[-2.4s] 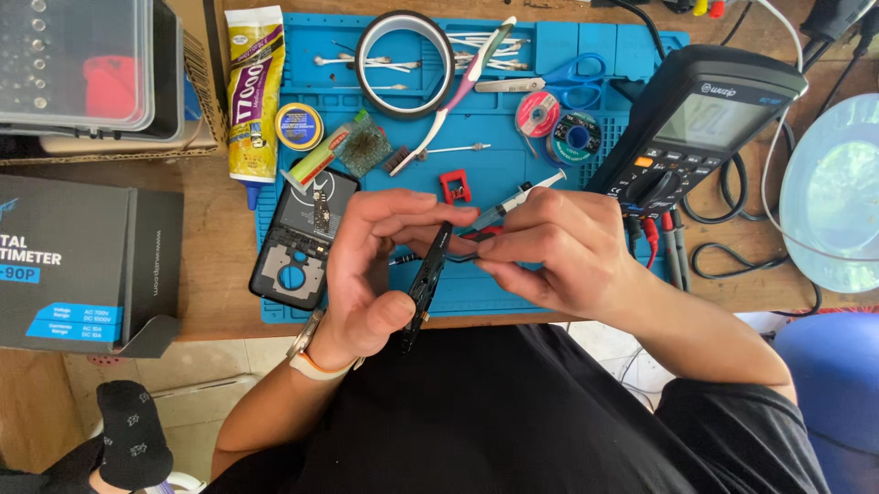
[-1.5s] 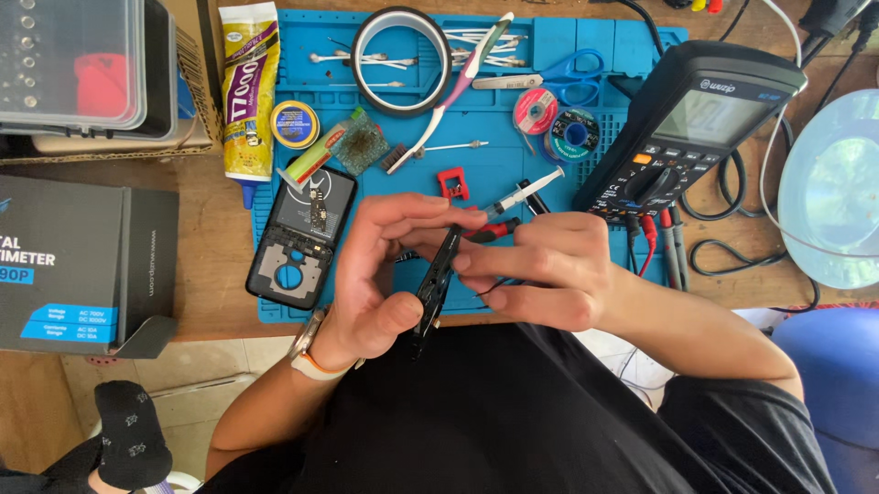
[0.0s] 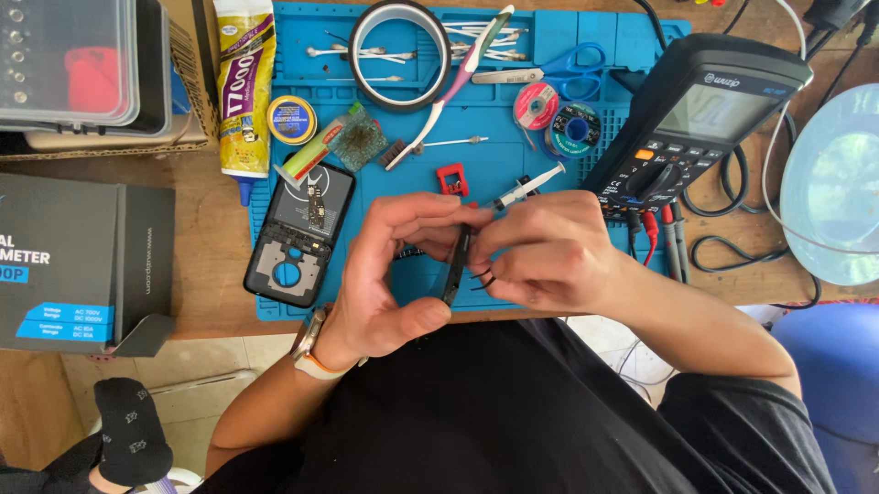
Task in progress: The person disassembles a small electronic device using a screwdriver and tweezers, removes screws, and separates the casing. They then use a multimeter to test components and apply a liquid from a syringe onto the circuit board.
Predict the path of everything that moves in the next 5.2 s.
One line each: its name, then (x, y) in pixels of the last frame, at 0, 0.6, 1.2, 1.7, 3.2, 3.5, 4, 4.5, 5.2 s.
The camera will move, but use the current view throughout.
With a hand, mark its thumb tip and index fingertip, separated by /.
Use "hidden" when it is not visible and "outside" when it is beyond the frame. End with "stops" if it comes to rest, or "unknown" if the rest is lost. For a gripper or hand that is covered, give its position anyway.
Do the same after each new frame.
black smartphone body: (456, 268) (464, 266) (467, 267) (466, 266) (462, 264) (461, 264) (453, 265) (435, 274) (431, 271)
black curved tweezers: (492, 280) (504, 283) (500, 284) (499, 283) (496, 281) (496, 281) (528, 260) (527, 241) (519, 242)
left hand: (447, 328)/(451, 202) (464, 327)/(462, 201) (470, 329)/(463, 199) (465, 331)/(458, 199) (461, 327)/(459, 199) (455, 325)/(455, 198) (441, 304)/(447, 201) (419, 301)/(427, 198) (409, 308)/(415, 201)
right hand: (466, 277)/(501, 286) (476, 295)/(487, 276) (468, 286)/(505, 283) (469, 281)/(505, 280) (474, 282)/(504, 277) (474, 282)/(505, 278) (524, 259)/(510, 251) (501, 265)/(494, 232) (475, 269)/(477, 233)

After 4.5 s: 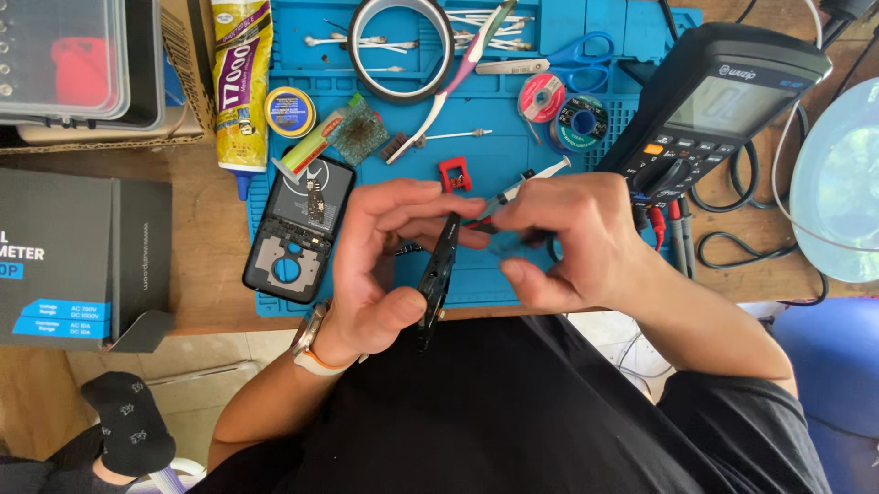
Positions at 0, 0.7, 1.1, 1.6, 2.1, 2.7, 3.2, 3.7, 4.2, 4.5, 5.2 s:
black smartphone body: (438, 274) (434, 271) (429, 273) (430, 285) (428, 292) (428, 290) (427, 289) (430, 286) stops
black curved tweezers: (533, 239) (525, 240) (520, 241) (511, 252) (484, 254) stops
left hand: (422, 303)/(430, 195) (412, 311)/(418, 198) (407, 313)/(414, 198) (406, 328)/(412, 207) (405, 336)/(411, 210) (405, 335)/(411, 208) (405, 335)/(411, 208) (406, 335)/(413, 210) (407, 330)/(412, 207) stops
right hand: (506, 263)/(498, 229) (479, 267)/(481, 231) (517, 256)/(500, 226) (492, 262)/(485, 232) (482, 267)/(460, 236) (485, 264)/(481, 242) (483, 263)/(478, 238) (483, 264)/(482, 241) (480, 264)/(476, 235) (482, 262)/(485, 239) (481, 261)/(484, 238)

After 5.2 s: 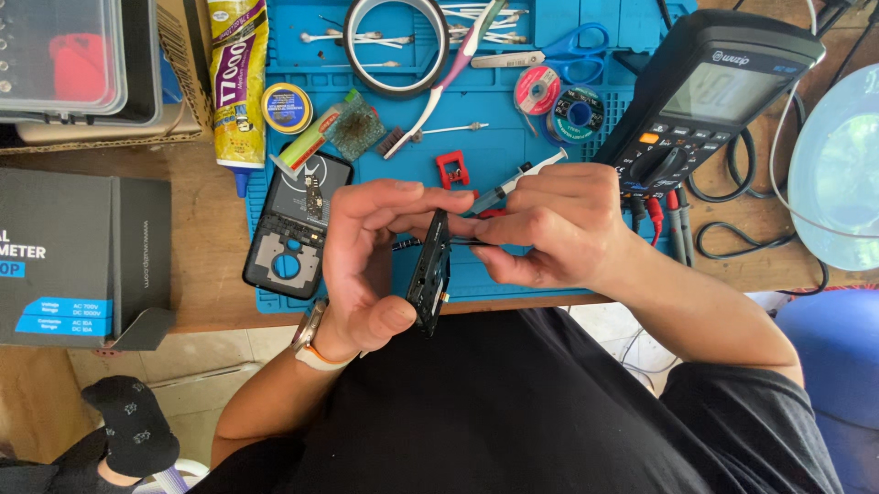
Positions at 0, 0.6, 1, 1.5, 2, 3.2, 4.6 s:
black smartphone body: (430, 270) (421, 266) (369, 254) (372, 252) (374, 251) (346, 255) (374, 275)
black curved tweezers: (481, 242) (481, 233) (525, 183) (508, 184) (505, 178) (473, 242) (482, 238)
red and black precision screwdriver: hidden hidden (458, 227) (458, 227) (458, 227) (458, 227) (572, 216)
left hand: (407, 311)/(412, 195) (397, 307)/(399, 189) (318, 287)/(317, 177) (325, 273)/(332, 176) (320, 259)/(345, 168) (251, 203)/(331, 146) (298, 208)/(386, 177)
right hand: (478, 252)/(481, 229) (483, 243)/(491, 223) (496, 178)/(508, 177) (490, 181)/(505, 179) (487, 178)/(496, 170) (461, 233)/(485, 218) (645, 249)/(648, 212)

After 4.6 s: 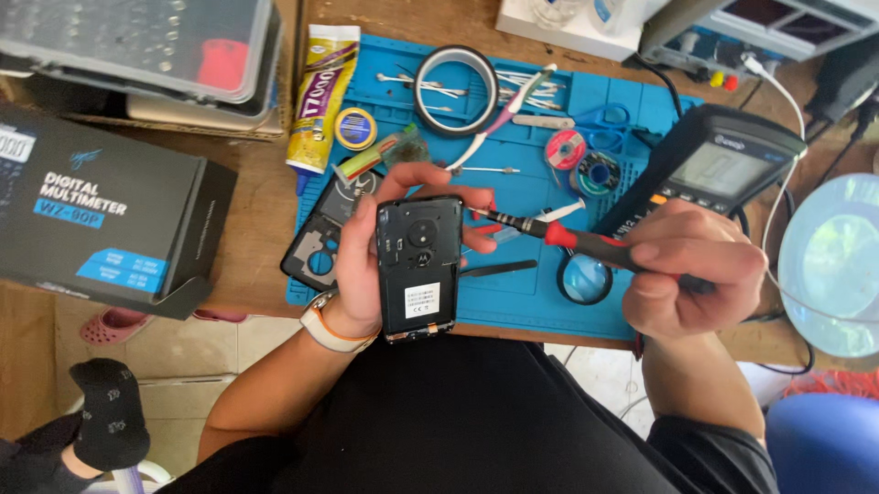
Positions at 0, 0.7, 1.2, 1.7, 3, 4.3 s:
black smartphone body: (419, 266) (443, 257) (449, 255) (450, 256) (443, 253) (435, 249)
red and black precision screwdriver: (591, 246) (586, 250) (584, 241) (576, 238) (573, 232) (565, 224)
left hand: (371, 198)/(443, 188) (402, 214)/(457, 193) (414, 221)/(456, 184) (429, 231)/(459, 184) (411, 203)/(451, 175) (398, 199)/(446, 181)
right hand: (651, 278)/(655, 251) (635, 272)/(628, 262) (622, 264)/(626, 253) (617, 277)/(603, 246) (582, 242)/(604, 226) (554, 285)/(586, 211)

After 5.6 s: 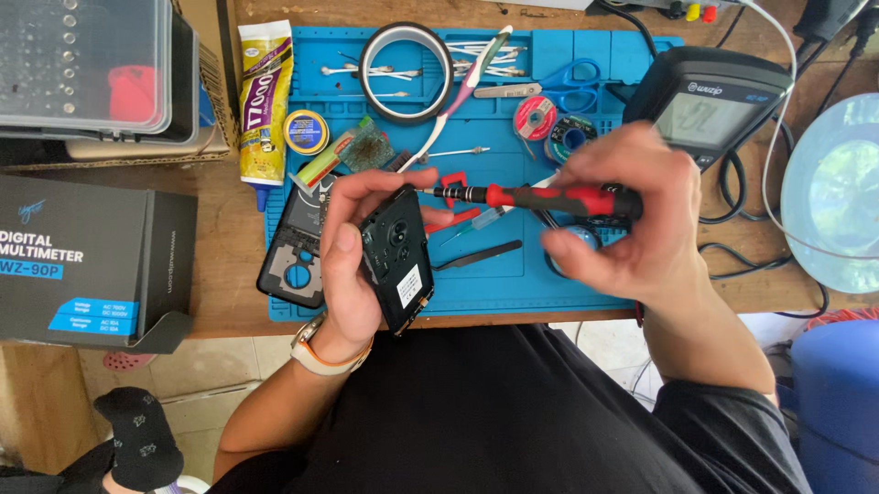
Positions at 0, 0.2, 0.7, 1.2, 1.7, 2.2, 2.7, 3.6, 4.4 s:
black smartphone body: (398, 258) (396, 257) (399, 255) (395, 254) (393, 255) (392, 256) (371, 254) (397, 259) (400, 269)
black curved tweezers: (482, 254) (482, 254) (482, 254) (482, 254) (482, 254) (482, 254) (482, 254) (466, 262) (480, 229)
red and black precision screwdriver: (541, 199) (542, 203) (544, 204) (534, 193) (532, 191) (538, 200) (502, 258) (490, 269) (490, 269)
left hand: (349, 231)/(401, 187) (349, 229)/(397, 186) (351, 227)/(399, 185) (348, 227)/(396, 185) (345, 226)/(393, 184) (342, 230)/(394, 184) (303, 234)/(355, 186) (373, 281)/(379, 207) (364, 298)/(385, 212)
right hand: (547, 237)/(585, 167) (548, 219)/(591, 183) (548, 236)/(586, 188) (545, 252)/(579, 163) (535, 254)/(587, 162) (553, 207)/(581, 185) (526, 274)/(520, 250) (477, 250)/(486, 250) (502, 232)/(494, 220)

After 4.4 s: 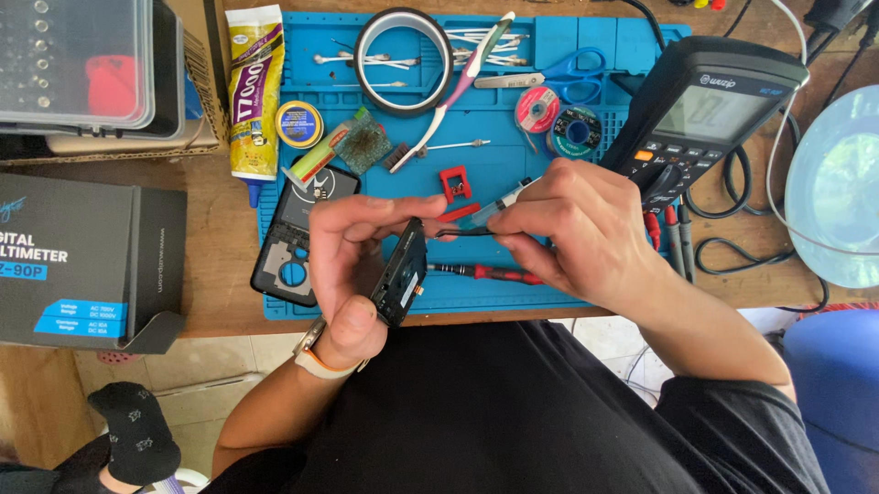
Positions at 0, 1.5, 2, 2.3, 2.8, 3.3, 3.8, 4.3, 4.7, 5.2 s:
left hand: (364, 306)/(384, 213) (366, 315)/(396, 222) (365, 313)/(391, 223) (359, 312)/(396, 220) (362, 308)/(394, 220) (364, 305)/(392, 218) (362, 295)/(391, 213) (357, 280)/(391, 204) stops
right hand: (506, 233)/(498, 220) (502, 243)/(496, 228) (501, 242)/(500, 223) (497, 245)/(496, 226) (498, 244)/(497, 225) (503, 253)/(498, 229) (497, 245)/(502, 228) stops

